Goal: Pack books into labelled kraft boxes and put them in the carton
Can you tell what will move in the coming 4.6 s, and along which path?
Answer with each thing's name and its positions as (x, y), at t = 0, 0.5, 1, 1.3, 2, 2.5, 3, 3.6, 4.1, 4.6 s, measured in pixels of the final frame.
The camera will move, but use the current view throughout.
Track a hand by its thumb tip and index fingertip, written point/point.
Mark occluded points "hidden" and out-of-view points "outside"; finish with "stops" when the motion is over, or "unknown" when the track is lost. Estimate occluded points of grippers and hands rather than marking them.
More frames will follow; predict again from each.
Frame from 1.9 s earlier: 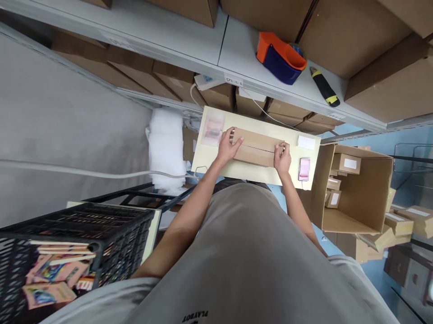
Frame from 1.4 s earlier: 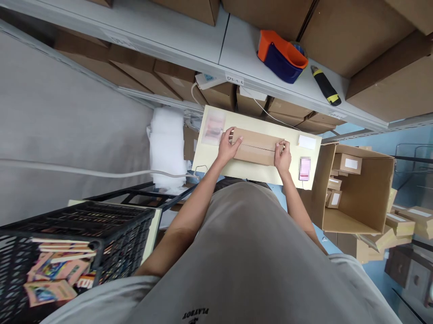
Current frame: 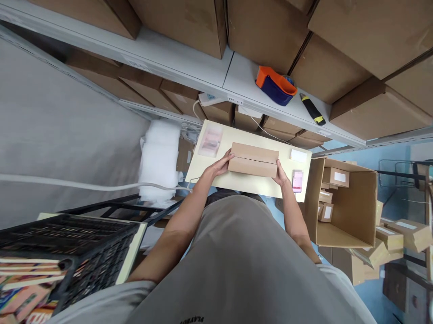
orange and blue tape dispenser: (276, 86) (276, 86) (276, 86) (276, 86) (276, 86) (274, 84) (253, 119) (257, 149) (258, 161) (261, 162)
left hand: (235, 154)/(239, 150) (235, 155)/(239, 149) (241, 150)/(238, 149) (241, 152)/(231, 143) (239, 154)/(241, 145) (255, 114)/(262, 113) (239, 148)/(237, 143) (243, 167)/(240, 156) (242, 162)/(245, 154) (248, 161)/(246, 160)
right hand: (276, 158)/(266, 160) (274, 158)/(263, 161) (274, 151)/(269, 153) (274, 158)/(274, 156) (270, 159)/(269, 152) (278, 98)/(285, 83) (247, 138)/(252, 129) (246, 164)/(248, 152) (259, 174)/(258, 165) (259, 174)/(262, 165)

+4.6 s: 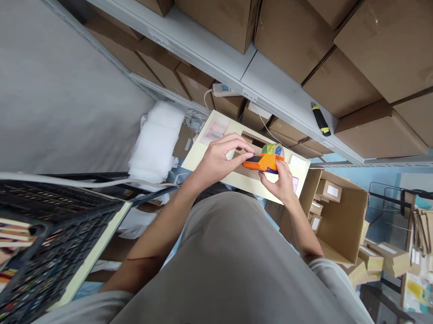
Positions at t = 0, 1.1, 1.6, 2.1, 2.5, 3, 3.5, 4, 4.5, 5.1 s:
small kraft box with white label: (250, 160) (250, 160) (250, 160) (250, 160) (249, 161) (249, 160) (250, 161) (252, 162) (261, 168) (263, 171)
orange and blue tape dispenser: (265, 160) (268, 142) (256, 156) (254, 157) (253, 158) (251, 157) (251, 156) (258, 160) (295, 179) (291, 182)
left hand: (255, 154)/(252, 154) (247, 134)/(242, 136) (236, 146)/(235, 147) (235, 145)/(232, 148) (235, 151)/(234, 148) (236, 150)/(240, 144) (240, 149)/(240, 142) (242, 149)/(239, 144) (250, 154)/(246, 150) (253, 156)/(247, 151)
right hand: (260, 172)/(264, 163) (263, 139)/(275, 145) (251, 152)/(260, 158) (247, 152)/(256, 157) (246, 153)/(256, 159) (245, 153)/(256, 159) (243, 156)/(256, 158) (252, 162)/(264, 161) (294, 178)/(305, 184) (290, 182)/(297, 187)

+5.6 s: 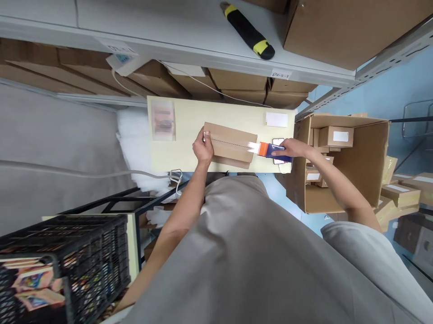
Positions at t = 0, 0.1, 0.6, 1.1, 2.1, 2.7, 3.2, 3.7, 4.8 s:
small kraft box with white label: (230, 146) (230, 146) (230, 145) (210, 141) (176, 147) (196, 143) (190, 146) (190, 143) (196, 141)
orange and blue tape dispenser: (273, 152) (283, 152) (270, 153) (246, 147) outside outside stops
left hand: (207, 130)/(206, 126) (207, 130)/(206, 126) (207, 132)/(205, 127) (184, 130)/(186, 126) (145, 100)/(151, 89) (192, 138)/(187, 134) (174, 136)/(179, 131) (175, 134)/(181, 123) (167, 138)/(174, 134)
right hand: (270, 154)/(283, 157) (276, 155)/(290, 158) (265, 154)/(276, 152) (242, 150)/(250, 151) (170, 17)/outside (219, 137)/(233, 137) (226, 139)/(234, 138) (226, 140)/(237, 137) (229, 140)/(240, 139)

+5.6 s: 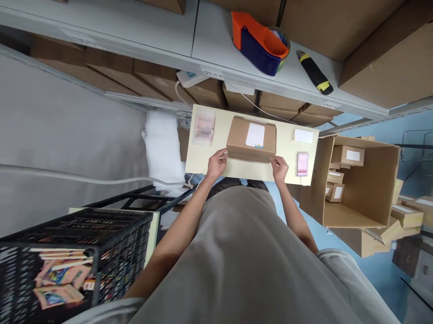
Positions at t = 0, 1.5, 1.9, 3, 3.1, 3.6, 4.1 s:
left hand: (226, 158)/(229, 151) (241, 145)/(244, 140) (244, 164)/(247, 162) (234, 157)/(225, 139) (233, 157)/(225, 139) (207, 135)/(200, 128) (203, 134)/(199, 130)
right hand: (272, 157)/(270, 157) (267, 143)/(264, 139) (261, 137)/(258, 129) (280, 151)/(278, 145) (279, 151)/(279, 145) (268, 158)/(272, 153) (264, 163)/(266, 159)

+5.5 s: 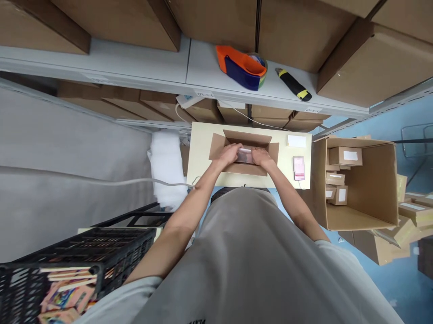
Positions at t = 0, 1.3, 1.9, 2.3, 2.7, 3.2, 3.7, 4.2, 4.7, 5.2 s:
small kraft box with white label: (245, 154) (243, 153) (246, 150) (244, 153) (244, 152) (241, 153) (238, 156) (232, 155) (222, 163) (222, 163)
left hand: (234, 155)/(243, 150) (237, 166)/(229, 147) (228, 150)/(224, 128) (225, 150)/(228, 147) (226, 150)/(227, 147) (223, 152)/(224, 149) (224, 154)/(224, 152) (219, 151)/(220, 150) (219, 141)/(222, 133) (216, 103)/(223, 94)
right hand: (253, 157)/(252, 152) (252, 172)/(263, 153) (261, 156)/(274, 137) (266, 158)/(267, 150) (268, 154)/(267, 154) (267, 153)/(267, 154) (266, 155)/(266, 155) (264, 154)/(263, 155) (265, 137)/(267, 132) (245, 76)/(249, 65)

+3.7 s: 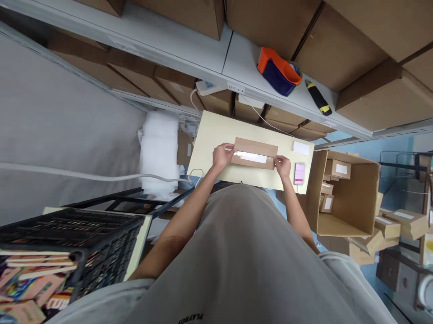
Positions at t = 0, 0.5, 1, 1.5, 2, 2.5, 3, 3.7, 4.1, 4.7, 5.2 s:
orange and blue tape dispenser: (279, 72) (279, 72) (279, 72) (278, 69) (259, 122) (261, 137) (263, 143) (264, 147) (267, 151) (260, 159) (257, 169)
left hand: (235, 150)/(235, 148) (231, 146)/(232, 145) (237, 136)/(241, 130) (255, 102)/(263, 96) (251, 141)/(248, 136) (251, 152)/(249, 147) (248, 144)/(248, 137) (241, 153)/(244, 143) (239, 159)/(246, 149) (240, 163)/(239, 156) (240, 160)/(241, 161)
right hand: (275, 157)/(274, 158) (273, 156)/(271, 157) (280, 141)/(282, 136) (278, 83)/(283, 74) (253, 137)/(255, 133) (252, 147)/(252, 143) (261, 151)/(262, 148) (261, 157)/(263, 156) (263, 161)/(263, 160) (258, 169)/(261, 166) (256, 179)/(264, 176)

